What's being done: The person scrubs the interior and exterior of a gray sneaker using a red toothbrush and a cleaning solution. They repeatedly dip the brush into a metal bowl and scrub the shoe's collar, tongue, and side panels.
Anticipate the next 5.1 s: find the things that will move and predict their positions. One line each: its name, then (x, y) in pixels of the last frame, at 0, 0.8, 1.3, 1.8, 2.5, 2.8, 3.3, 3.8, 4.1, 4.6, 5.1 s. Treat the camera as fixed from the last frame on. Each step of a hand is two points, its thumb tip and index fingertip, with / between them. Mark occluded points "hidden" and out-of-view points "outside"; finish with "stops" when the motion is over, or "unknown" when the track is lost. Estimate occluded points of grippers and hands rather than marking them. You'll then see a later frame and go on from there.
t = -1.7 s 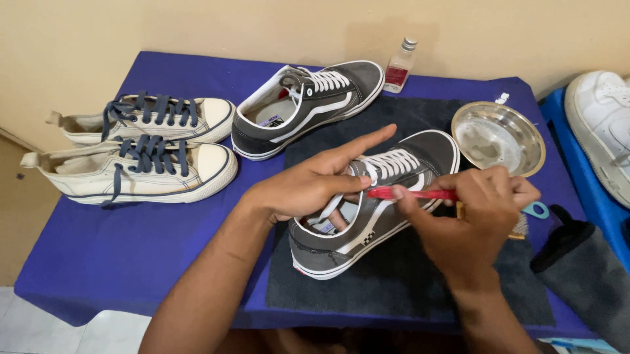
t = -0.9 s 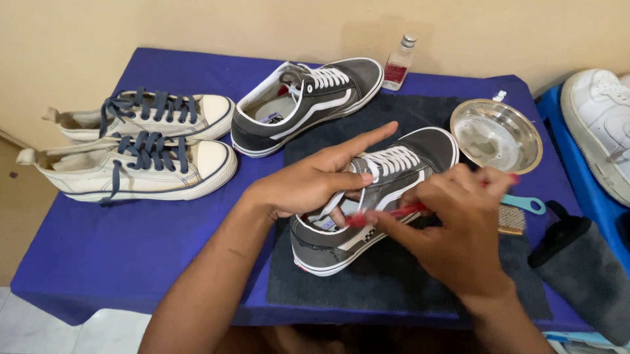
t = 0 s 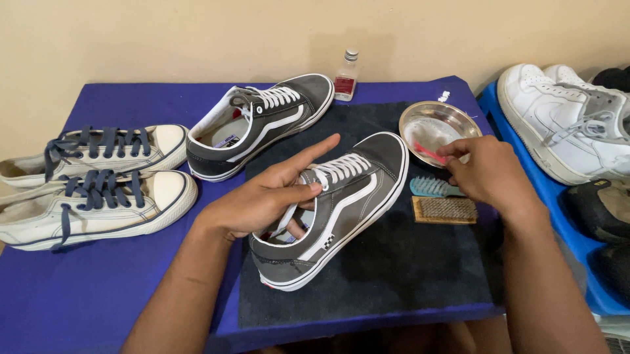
red toothbrush: (463, 167) (462, 168) (465, 167) (468, 169) (375, 196) (371, 179) (381, 184) (380, 183) (384, 180) (378, 190) (364, 205)
right hand: (457, 160)/(445, 155) (465, 173)/(458, 158) (471, 174)/(464, 162) (475, 180)/(466, 157) (336, 219)/(366, 205) (328, 212)/(360, 195) (334, 212)/(360, 201) (339, 195)/(365, 195) (342, 188)/(368, 190) (338, 200)/(367, 197) (329, 223)/(354, 214)

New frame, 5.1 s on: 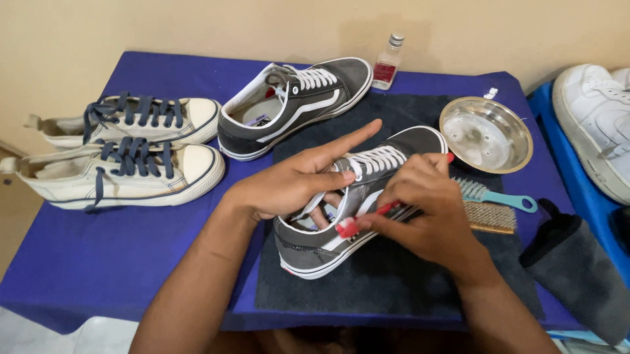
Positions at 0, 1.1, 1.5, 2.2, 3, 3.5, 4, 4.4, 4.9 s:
red toothbrush: (397, 201) (395, 195) (417, 184) (412, 183) (425, 185) (417, 207) (406, 220) (393, 224) (413, 184)
right hand: (358, 215)/(385, 208) (352, 213)/(389, 203) (367, 194)/(406, 190) (362, 203)/(396, 194) (363, 195)/(403, 195) (355, 212)/(391, 213) (353, 218)/(387, 222) (349, 225)/(382, 228) (363, 216)/(397, 195)

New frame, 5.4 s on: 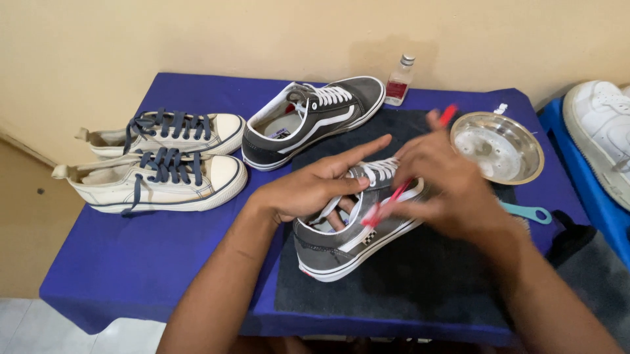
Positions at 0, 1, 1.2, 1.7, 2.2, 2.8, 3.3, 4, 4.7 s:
red toothbrush: (408, 178) (409, 170) (407, 181) (407, 190) (417, 182) (422, 197) (391, 235) (420, 232) (392, 244)
right hand: (378, 216)/(399, 187) (366, 211)/(393, 164) (374, 212)/(401, 168) (375, 216)/(411, 183) (373, 201)/(417, 175) (375, 207)/(418, 192) (349, 242)/(391, 238) (367, 235)/(406, 227) (355, 238)/(390, 236)

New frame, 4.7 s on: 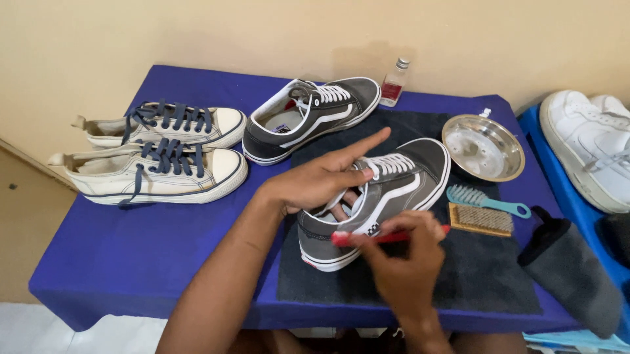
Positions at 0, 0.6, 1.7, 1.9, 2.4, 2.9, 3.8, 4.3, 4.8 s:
red toothbrush: (392, 237) (433, 185) (423, 187) (440, 184) (452, 183) (455, 174) (523, 189) (522, 192) (519, 193)
left hand: (374, 175)/(389, 132) (372, 176)/(385, 138) (363, 175)/(380, 136) (362, 175)/(380, 137) (360, 174)/(378, 136) (365, 176)/(382, 136) (368, 175)/(381, 135) stops
right hand: (356, 232)/(390, 229) (403, 184)/(437, 165) (388, 181)/(420, 178) (398, 178)/(432, 175) (410, 178)/(444, 171) (412, 181)/(437, 169) (504, 176)/(496, 177) (508, 183)/(501, 176) (506, 183)/(503, 176)

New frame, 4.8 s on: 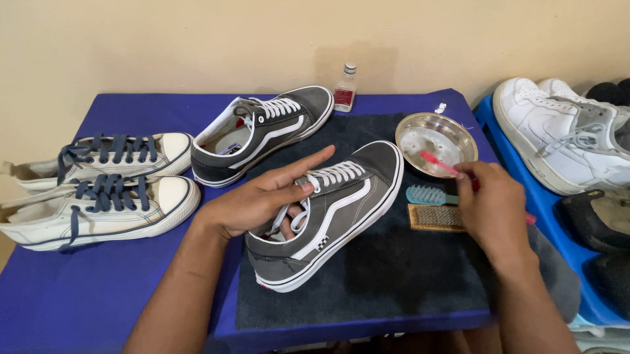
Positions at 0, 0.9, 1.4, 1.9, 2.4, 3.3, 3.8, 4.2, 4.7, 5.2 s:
red toothbrush: (474, 184) (382, 188) (397, 179) (399, 182) (393, 189) (402, 184) (405, 184) (421, 178) (404, 185) (392, 188)
right hand: (461, 175)/(458, 168) (355, 199)/(372, 185) (367, 187)/(390, 177) (368, 190)/(392, 179) (366, 195)/(387, 183) (371, 189)/(399, 179) (374, 191)/(402, 179) (378, 185)/(410, 177) (363, 191)/(389, 183) (353, 196)/(380, 190)

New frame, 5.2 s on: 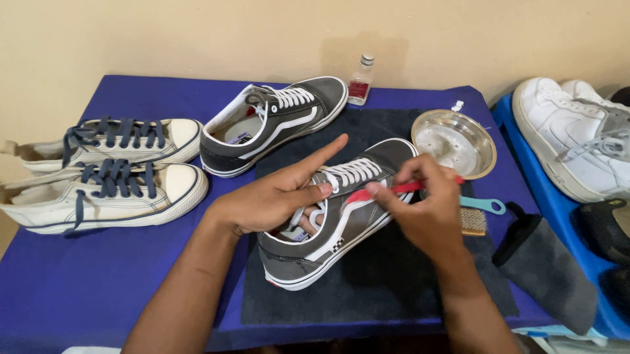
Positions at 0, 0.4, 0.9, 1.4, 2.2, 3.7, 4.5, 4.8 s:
red toothbrush: (407, 188) (385, 200) (402, 193) (398, 193) (381, 204) (395, 193) (445, 184) (442, 187)
left hand: (332, 190)/(346, 137) (332, 190)/(349, 140) (334, 192)/(352, 141) (332, 190)/(350, 140) (333, 189)/(351, 140) (331, 189)/(350, 140) (330, 188)/(350, 145) (333, 196)/(352, 174)
right hand: (365, 194)/(394, 189) (354, 202)/(385, 195) (368, 193)/(393, 195) (354, 201)/(377, 199) (345, 206)/(365, 206) (359, 193)/(381, 198) (402, 175)/(420, 187) (430, 170)/(430, 182)

